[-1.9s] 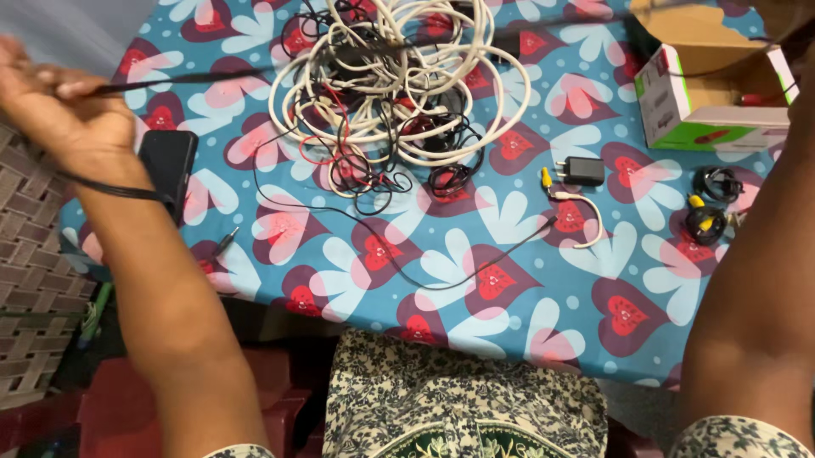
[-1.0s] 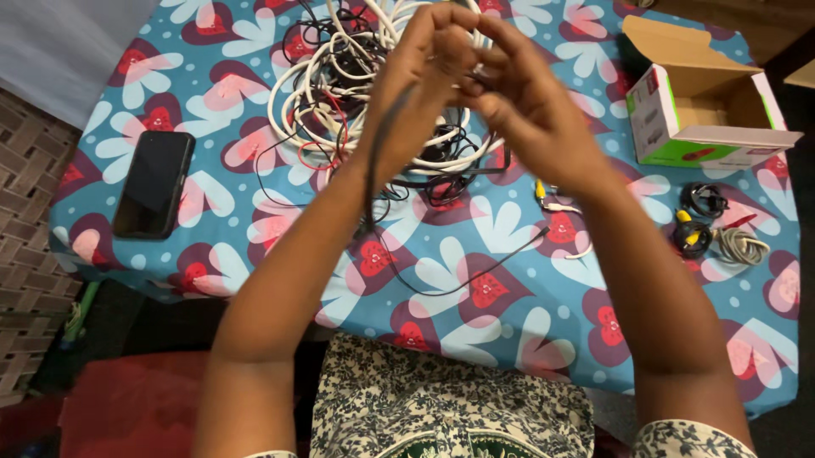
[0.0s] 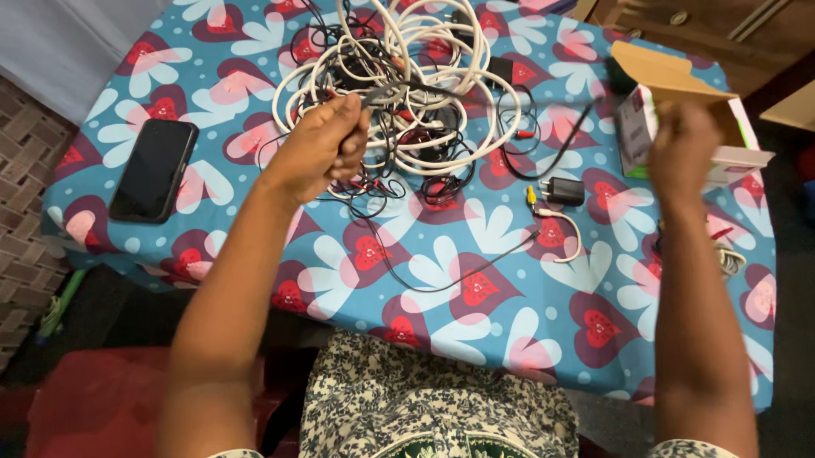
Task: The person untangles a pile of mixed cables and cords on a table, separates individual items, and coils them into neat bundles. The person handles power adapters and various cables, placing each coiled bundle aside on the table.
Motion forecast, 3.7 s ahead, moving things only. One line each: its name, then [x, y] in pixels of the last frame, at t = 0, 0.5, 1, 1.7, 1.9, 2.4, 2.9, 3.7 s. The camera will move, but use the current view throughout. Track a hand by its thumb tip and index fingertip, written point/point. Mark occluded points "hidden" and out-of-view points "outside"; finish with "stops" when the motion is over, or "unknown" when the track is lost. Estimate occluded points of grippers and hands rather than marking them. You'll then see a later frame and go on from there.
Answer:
flat black AV cable with red plug: [535, 104] [510, 171] [463, 170] [442, 176] [441, 176] [455, 180] [469, 171] [461, 172]
left hand: [359, 104]/[367, 135] [482, 188]/[489, 201] [445, 118]/[457, 97] [443, 138]/[446, 108] [443, 138]/[445, 109] [448, 146]/[457, 121] [460, 183]/[482, 171] [443, 187]/[463, 191]
right hand: [672, 118]/[668, 114] [515, 159]/[511, 145] [465, 194]/[466, 180] [466, 212]/[448, 188] [464, 212]/[448, 191] [476, 204]/[479, 193] [495, 145]/[497, 132] [471, 129]/[483, 122]

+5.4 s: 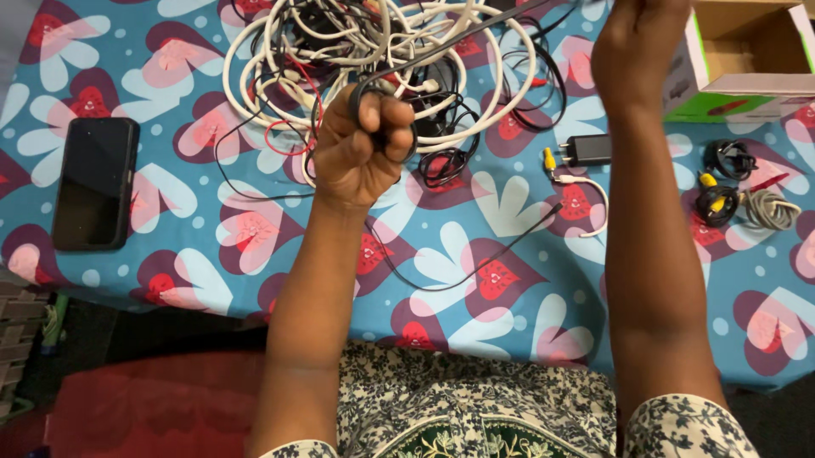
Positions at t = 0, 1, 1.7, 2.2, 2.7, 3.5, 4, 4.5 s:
flat black AV cable with red plug: [395, 76] [436, 149] [424, 103] [431, 80] [416, 37] [421, 71] [446, 50] [432, 83]
left hand: [356, 138]/[368, 119] [407, 88]/[412, 65] [397, 96]/[396, 70] [387, 86]/[376, 56] [371, 80]/[356, 66] [412, 88]/[397, 92] [414, 94]/[430, 110] [399, 105]/[424, 114]
right hand: outside [533, 229]/[532, 263] [555, 185]/[553, 145] [631, 86]/[637, 70] outside outside outside [460, 74]/[453, 50]

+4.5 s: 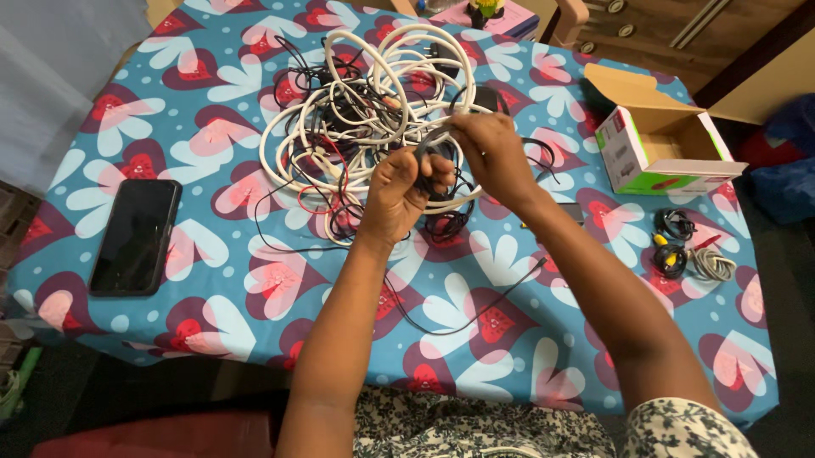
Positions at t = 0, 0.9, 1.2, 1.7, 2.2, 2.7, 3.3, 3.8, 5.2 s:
flat black AV cable with red plug: [430, 146] [356, 125] [351, 111] [269, 131] [372, 146] [432, 141] [403, 140] [419, 170] [337, 139]
left hand: [405, 162]/[425, 170] [324, 140]/[331, 121] [312, 148]/[319, 129] [220, 142]/[213, 111] [371, 130]/[365, 110] [420, 164]/[416, 144] [361, 160]/[374, 175] [384, 172]/[400, 183] [288, 154]/[311, 156]
right hand: [451, 140]/[446, 121] [539, 108]/[524, 87] outside [504, 208]/[502, 207] [558, 190]/[555, 216] [659, 55]/[586, 48] [518, 149]/[518, 140] [444, 175]/[446, 166] [538, 94]/[532, 89]

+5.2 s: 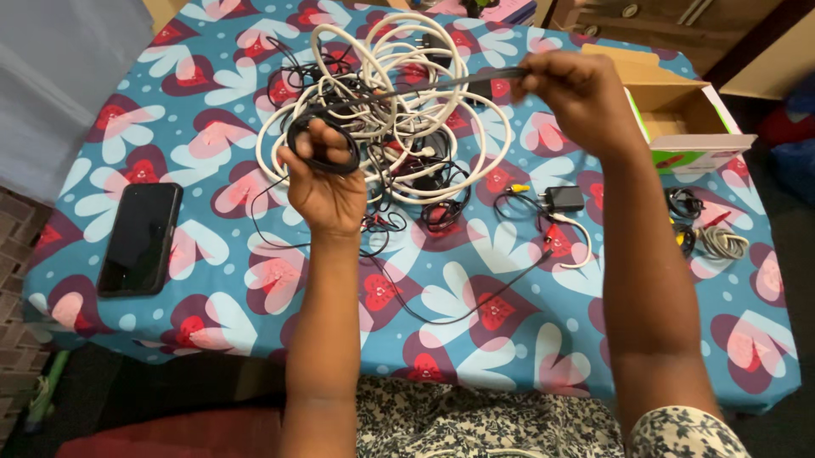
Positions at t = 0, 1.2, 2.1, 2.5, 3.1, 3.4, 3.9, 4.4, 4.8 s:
flat black AV cable with red plug: [329, 134] [310, 123] [360, 121] [414, 135] [338, 121] [264, 111] [395, 157] [385, 146] [406, 153]
left hand: [283, 152]/[305, 152] [298, 117]/[290, 90] [372, 122]/[365, 91] [432, 157]/[421, 143] [366, 125]/[345, 124] [267, 111]/[262, 114] [380, 148]/[385, 174] [346, 137]/[366, 166] [364, 144]/[380, 171]
right hand: [527, 76]/[520, 72] [465, 204]/[461, 190] [464, 228]/[437, 214] [529, 99]/[516, 86] [570, 128]/[570, 119] [590, 88]/[591, 84] [755, 18]/[757, 16] [642, 57]/[583, 78] [554, 105]/[580, 99]

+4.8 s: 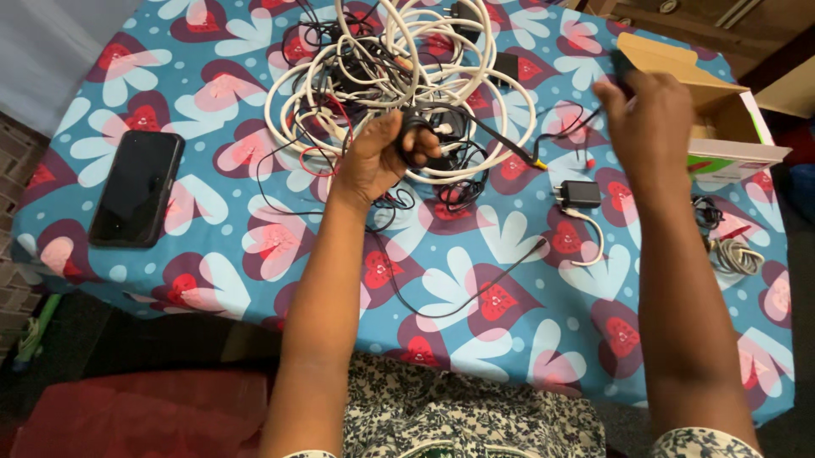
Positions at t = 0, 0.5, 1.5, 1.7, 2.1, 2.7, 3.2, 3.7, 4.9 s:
flat black AV cable with red plug: [430, 127] [456, 90] outside [424, 36] [451, 98] [478, 130] [446, 99] [384, 85] [381, 96]
left hand: [389, 112]/[402, 143] [441, 81]/[469, 73] outside [448, 55]/[436, 39] [476, 127]/[462, 116] [464, 117]/[489, 131] [417, 82]/[442, 76] [353, 79]/[369, 60] [350, 91]/[364, 71]
right hand: [592, 92]/[619, 88] [480, 146]/[472, 126] [552, 98]/[536, 93] [560, 111]/[546, 113] [588, 80]/[599, 42] [524, 135]/[521, 140] [524, 175]/[516, 167] [549, 173]/[536, 155] [552, 185]/[543, 175]

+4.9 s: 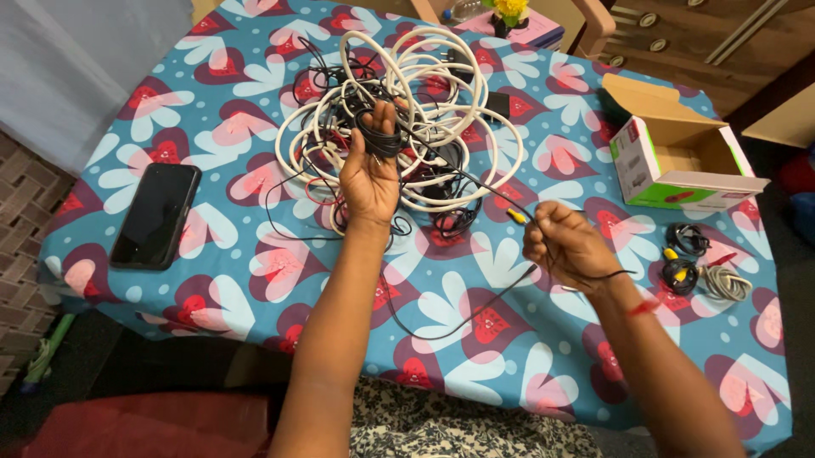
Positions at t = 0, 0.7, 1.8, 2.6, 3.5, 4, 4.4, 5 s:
flat black AV cable with red plug: [382, 137] [372, 135] [491, 194] [463, 183] [418, 142] [486, 174] [490, 178] [494, 214]
left hand: [354, 133]/[367, 115] [360, 129]/[363, 106] [486, 211]/[504, 209] [431, 176]/[454, 192] [401, 139]/[420, 124] [491, 193]/[486, 190] [486, 188]/[495, 190] [484, 199]/[489, 221]
right hand: [543, 219]/[535, 210] [523, 239]/[515, 231] [509, 125]/[509, 136] [487, 179]/[479, 151] [466, 226]/[459, 198] [497, 182]/[502, 171] [509, 144]/[507, 126] [506, 216]/[501, 199]

